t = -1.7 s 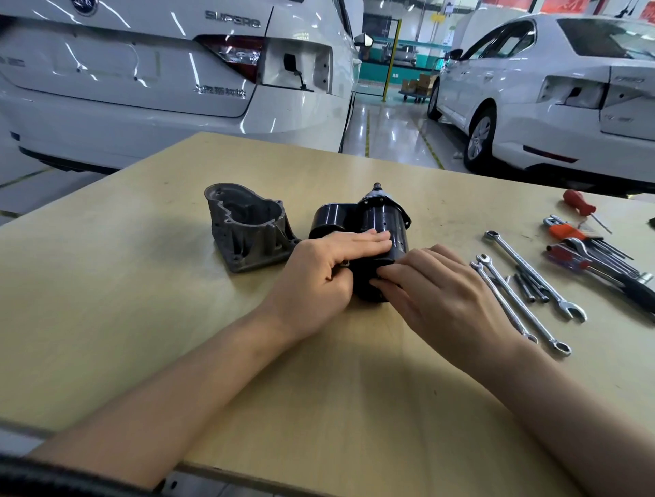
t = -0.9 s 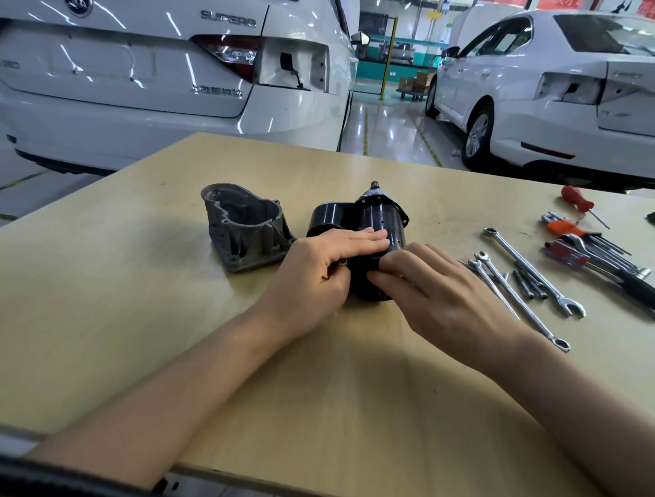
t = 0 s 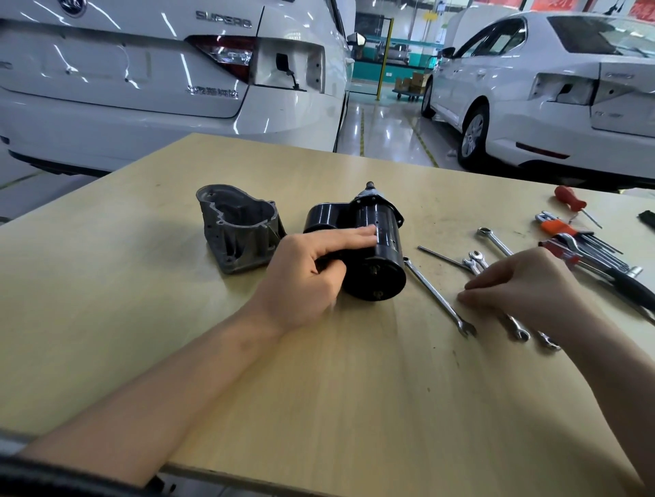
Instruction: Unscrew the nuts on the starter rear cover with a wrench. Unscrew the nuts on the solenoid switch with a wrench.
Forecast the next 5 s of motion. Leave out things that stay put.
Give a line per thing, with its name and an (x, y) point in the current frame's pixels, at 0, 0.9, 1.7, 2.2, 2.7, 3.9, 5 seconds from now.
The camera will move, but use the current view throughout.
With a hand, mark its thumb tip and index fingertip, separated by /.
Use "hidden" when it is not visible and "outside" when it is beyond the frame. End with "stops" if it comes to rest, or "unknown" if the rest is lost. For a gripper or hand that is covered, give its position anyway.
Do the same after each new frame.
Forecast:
black starter motor: (363, 239) (373, 229) (406, 229) (376, 214) (316, 233) (347, 269) (342, 263)
large combination wrench: (521, 264) (521, 264) hidden hidden hidden (522, 267) (482, 219)
left hand: (329, 266)/(373, 236) (284, 233)/(315, 215) (379, 294)/(358, 213) (376, 287)/(342, 196) (336, 276)/(313, 188) (344, 314)/(360, 238) (306, 239)/(344, 239)
right hand: (459, 296)/(465, 288) (369, 256)/(395, 211) (418, 247)/(445, 178) (384, 232)/(346, 167) (322, 269)/(260, 201) (523, 272)/(547, 289) (451, 242)/(441, 241)

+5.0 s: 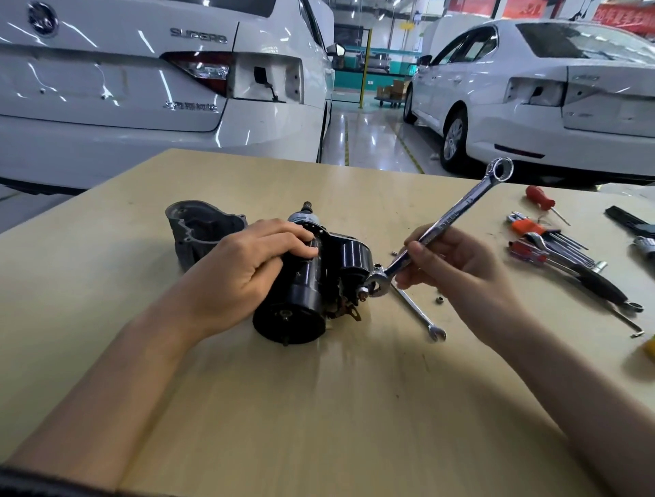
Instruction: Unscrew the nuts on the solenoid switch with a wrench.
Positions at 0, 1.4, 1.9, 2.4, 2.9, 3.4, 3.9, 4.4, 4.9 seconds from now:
large combination wrench: (442, 225) (384, 172) (448, 241) (451, 240) (453, 243) (308, 221) (452, 232) (453, 250) (403, 219)
left hand: (274, 253)/(312, 251) (290, 258)/(315, 251) stops
right hand: (414, 248)/(406, 248) (357, 215)/(355, 216) (417, 253)/(411, 259) (414, 255)/(407, 261) (416, 258)/(408, 267) (322, 253)/(330, 263) (421, 242)/(412, 258) (416, 254)/(412, 268) (367, 240)/(368, 260)

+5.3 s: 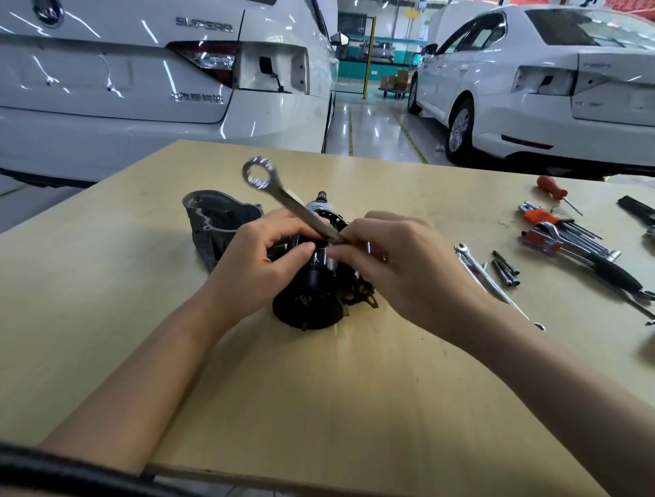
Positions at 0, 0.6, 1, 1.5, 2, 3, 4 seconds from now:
large combination wrench: (322, 227) (487, 243) (470, 245) (444, 205) (422, 191) (477, 250) (449, 218)
left hand: (310, 245)/(331, 235) (318, 211)/(340, 207) (323, 220)/(342, 221) (327, 223)/(346, 221) (329, 224)/(338, 204) (327, 226)/(341, 211) (325, 229)/(340, 212)
right hand: (334, 246)/(345, 257) (454, 232)/(449, 254) (440, 235)/(431, 259) (407, 219)/(404, 250) (390, 214)/(397, 249) (444, 238)/(433, 264) (398, 230)/(396, 257)

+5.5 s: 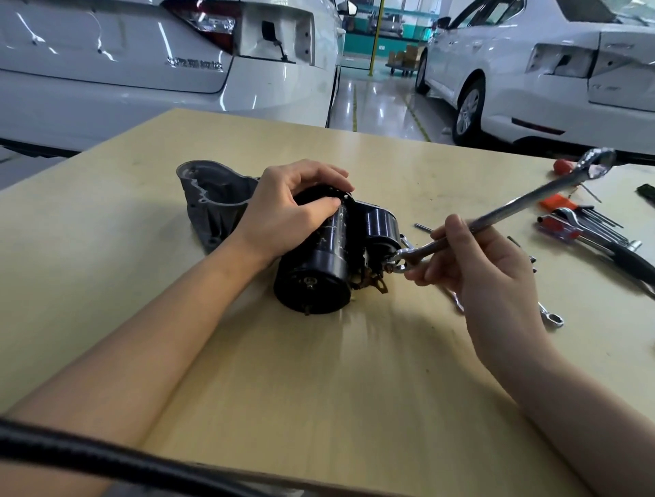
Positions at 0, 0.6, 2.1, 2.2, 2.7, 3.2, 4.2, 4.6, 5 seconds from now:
large combination wrench: (488, 219) (408, 187) (383, 203) (460, 174) (481, 207) (349, 191) (499, 208) (496, 224) (490, 204)
right hand: (453, 218)/(435, 243) (378, 209)/(393, 234) (370, 223)/(382, 244) (409, 206)/(408, 234) (446, 209)/(426, 236) (348, 224)/(369, 249) (441, 219)/(445, 234) (436, 226)/(440, 246) (419, 219)/(427, 242)

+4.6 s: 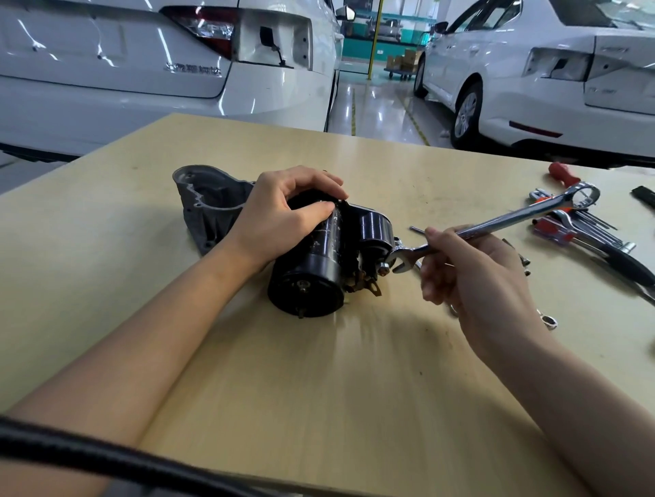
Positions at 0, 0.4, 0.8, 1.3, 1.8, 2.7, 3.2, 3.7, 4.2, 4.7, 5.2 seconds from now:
large combination wrench: (488, 226) (482, 207) (361, 203) (491, 231) (483, 213) (484, 224) (475, 200) (406, 168) (486, 221) (380, 186) (481, 189)
right hand: (430, 229)/(434, 249) (412, 222)/(421, 245) (346, 232)/(369, 250) (441, 226)/(433, 247) (420, 225)/(415, 248) (435, 224)/(427, 247) (413, 221)/(409, 247) (372, 208)/(386, 235) (430, 226)/(419, 253) (355, 223)/(374, 243) (409, 213)/(407, 238)

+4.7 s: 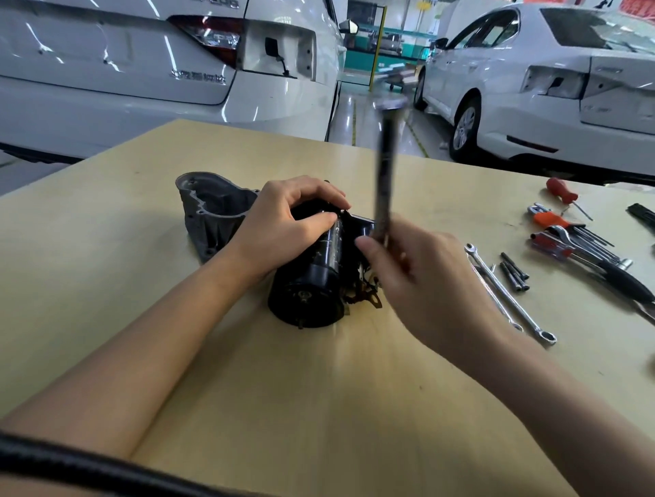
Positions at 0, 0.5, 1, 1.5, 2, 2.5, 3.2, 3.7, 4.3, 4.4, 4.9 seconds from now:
large combination wrench: (384, 200) (483, 206) (481, 252) (389, 200) (502, 202) (480, 256) (314, 219) (501, 266) (489, 255) (478, 220) (459, 187)
right hand: (358, 235)/(376, 256) (412, 226)/(410, 251) (425, 250)/(411, 268) (368, 239)/(385, 266) (444, 219)/(431, 247) (432, 249)/(414, 264) (324, 240)/(352, 251) (455, 253)/(437, 273) (434, 252)/(414, 268) (417, 237)/(406, 264) (396, 222)/(401, 254)

